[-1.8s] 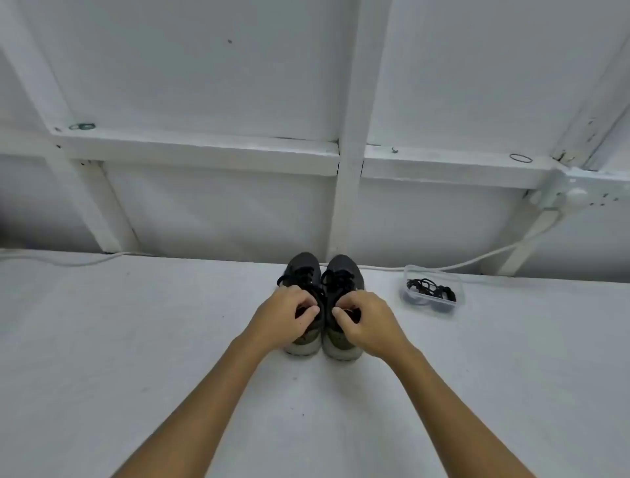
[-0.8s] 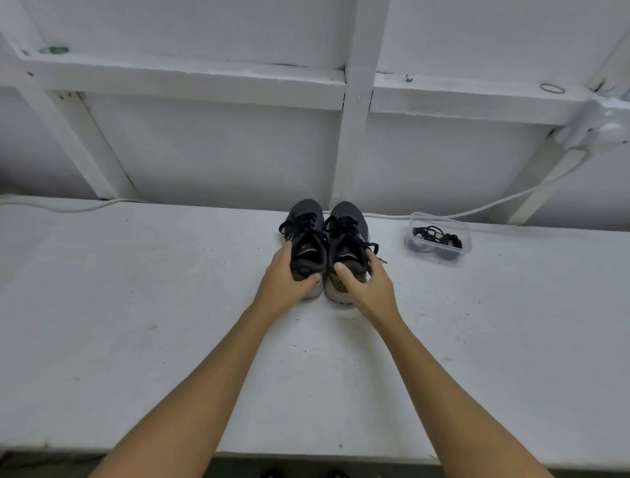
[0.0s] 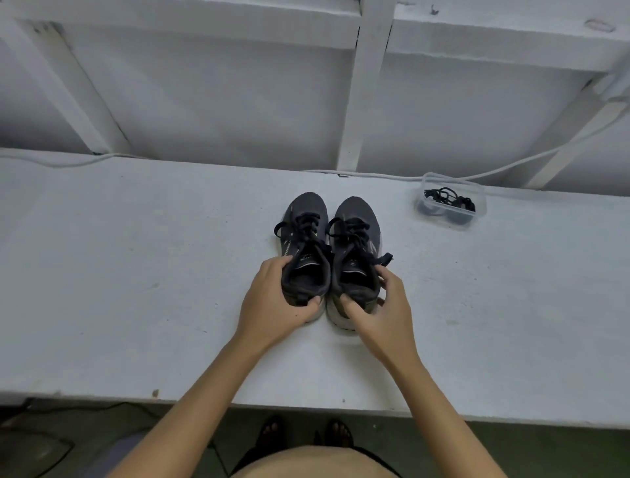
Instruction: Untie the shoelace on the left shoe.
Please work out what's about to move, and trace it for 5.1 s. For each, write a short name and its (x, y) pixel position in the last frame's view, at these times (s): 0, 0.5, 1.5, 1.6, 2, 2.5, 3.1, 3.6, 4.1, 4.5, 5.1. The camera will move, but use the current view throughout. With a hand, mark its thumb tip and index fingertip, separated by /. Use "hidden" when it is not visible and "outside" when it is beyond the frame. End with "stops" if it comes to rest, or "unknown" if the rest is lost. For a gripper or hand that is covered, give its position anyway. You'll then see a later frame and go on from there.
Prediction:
black shoelace: (303, 230) (302, 231) (303, 235) (304, 235) (305, 224) (302, 220) (295, 209) (310, 212) (304, 217) (299, 211) (295, 208)
left hand: (318, 298)/(297, 259) (285, 251)/(293, 250) (287, 226)/(288, 232) (288, 233)/(289, 242) (306, 222)/(304, 228) (295, 223)/(296, 238) (230, 184)/(235, 186) (303, 249)/(302, 238) (299, 232)/(301, 240) (283, 212)/(277, 226) (213, 208)/(206, 214)
right hand: (341, 297)/(367, 263) (363, 253)/(360, 257) (315, 242)/(313, 234) (315, 243)/(315, 234) (313, 243)/(312, 233) (313, 243)/(313, 233) (315, 243)/(320, 240) (340, 218)/(348, 193) (305, 246)/(312, 233) (320, 230)/(329, 243) (356, 201)/(350, 184)

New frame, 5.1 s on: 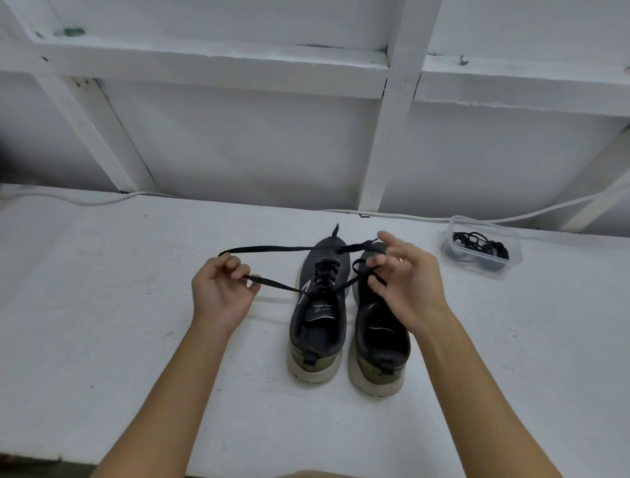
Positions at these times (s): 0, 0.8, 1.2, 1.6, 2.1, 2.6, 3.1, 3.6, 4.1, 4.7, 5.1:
dark gray sneaker: (320, 310) (321, 310) (310, 296) (287, 296) stops
black shoelace: (323, 274) (314, 268) (314, 268) (314, 268) (277, 252) (279, 249) (282, 250) (278, 249) stops
left hand: (233, 258)/(225, 265) (307, 291)/(304, 284) (296, 288)/(297, 283) (276, 279)/(284, 280) (276, 266)/(282, 271) (264, 266)/(272, 275) (273, 270)/(282, 280) (267, 267)/(271, 277) (255, 260)/(264, 265) (270, 276)/(278, 276) (261, 264)/(265, 275)
right hand: (384, 254)/(376, 236) (327, 291)/(338, 298) (325, 276)/(322, 276) (305, 286)/(301, 277) (315, 287)/(296, 288) (316, 287)/(297, 282) (316, 286)/(300, 294) (308, 285)/(297, 280) (308, 287)/(301, 273) (308, 289)/(300, 276) (315, 289)/(302, 279)

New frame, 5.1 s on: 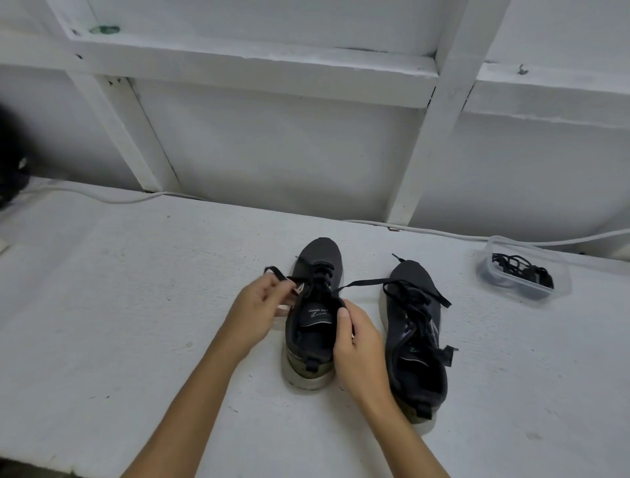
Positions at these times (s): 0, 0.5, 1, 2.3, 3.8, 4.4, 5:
left hand: (287, 280)/(290, 292) (269, 273)/(275, 278) (283, 276)/(288, 290) (297, 299)/(306, 292) (288, 295)/(288, 318) (297, 296)/(307, 289) (297, 296)/(308, 293)
right hand: (343, 311)/(329, 298) (345, 311)/(331, 299) (343, 311)/(328, 299) (309, 301)/(310, 302) (338, 284)/(334, 296) (336, 290)/(331, 302) (338, 291)/(331, 302)

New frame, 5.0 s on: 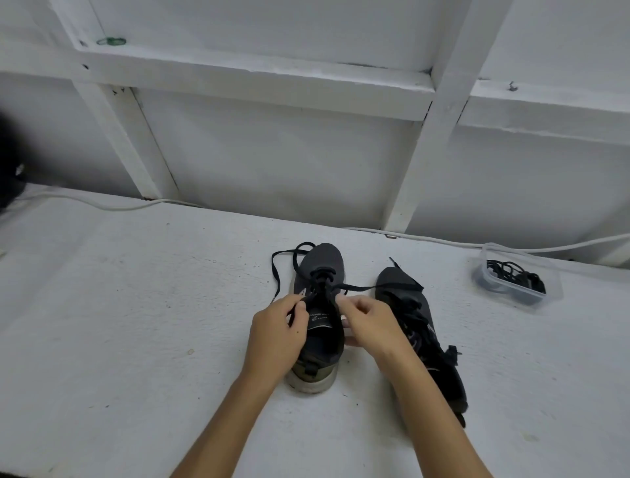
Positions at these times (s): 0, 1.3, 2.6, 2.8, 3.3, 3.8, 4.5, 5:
left hand: (300, 302)/(310, 299) (299, 304)/(309, 301) (299, 305)/(309, 300) (300, 305)/(310, 301) (302, 304)/(310, 300) (314, 293)/(317, 295) (306, 284)/(309, 288) (308, 290)/(312, 295)
right hand: (339, 297)/(332, 308) (374, 279)/(363, 289) (366, 281)/(360, 284) (373, 269)/(360, 287) (364, 288)/(354, 302) (334, 304)/(324, 298) (331, 309)/(328, 299) (339, 307)/(331, 301)

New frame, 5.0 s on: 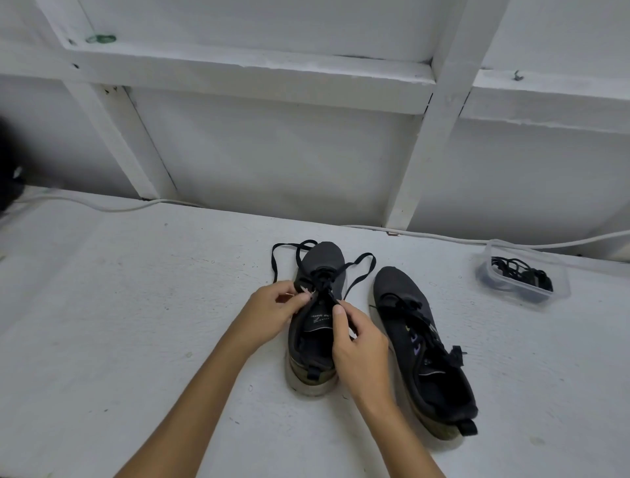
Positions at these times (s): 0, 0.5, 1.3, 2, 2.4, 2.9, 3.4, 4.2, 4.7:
black shoelace: (321, 279) (314, 278) (304, 277) (311, 275) (305, 271) (307, 271) stops
left hand: (307, 291)/(311, 296) (270, 265)/(277, 272) (256, 262)/(263, 267) (307, 291)/(312, 291) (274, 272)/(275, 270) (308, 291)/(312, 293) (299, 286)/(304, 296) (311, 301)/(315, 289) (307, 299)/(316, 292)
right hand: (338, 309)/(330, 302) (343, 308)/(338, 332) (342, 308)/(338, 332) (343, 308)/(335, 329) (344, 309)/(340, 332) (317, 300)/(314, 296) (312, 293)/(310, 293) (336, 284)/(336, 293) (338, 282)/(337, 287)

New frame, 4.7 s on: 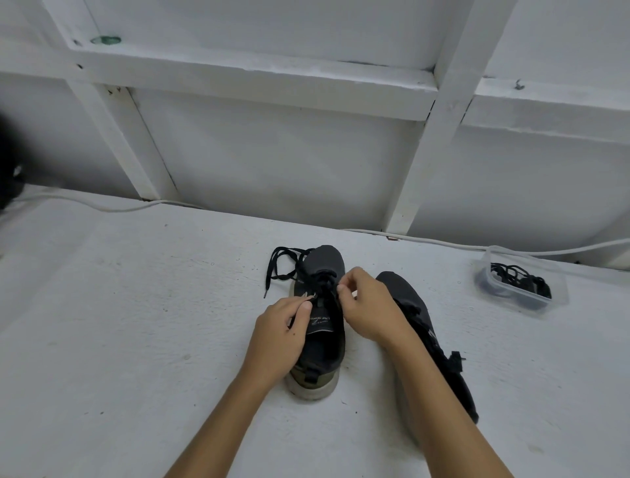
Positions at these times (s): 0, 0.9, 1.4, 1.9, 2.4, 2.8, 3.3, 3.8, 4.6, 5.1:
black shoelace: (312, 276) (312, 275) (316, 277) (316, 279) (318, 279) (322, 276) stops
left hand: (306, 303)/(316, 295) (303, 302)/(314, 300) (305, 302)/(315, 293) (306, 302)/(317, 294) (305, 302)/(316, 293) (306, 303)/(317, 294) (305, 302)/(316, 294) (314, 299)/(322, 290) (330, 297)/(331, 297) (315, 290)/(317, 287)
right hand: (338, 286)/(337, 291) (356, 275)/(349, 286) (357, 267)/(352, 282) (335, 289)/(341, 310) (333, 292)/(332, 302) (334, 295)/(335, 310) (336, 289)/(345, 310) (346, 287)/(347, 307) (344, 292)/(347, 309) (335, 308)/(329, 295)

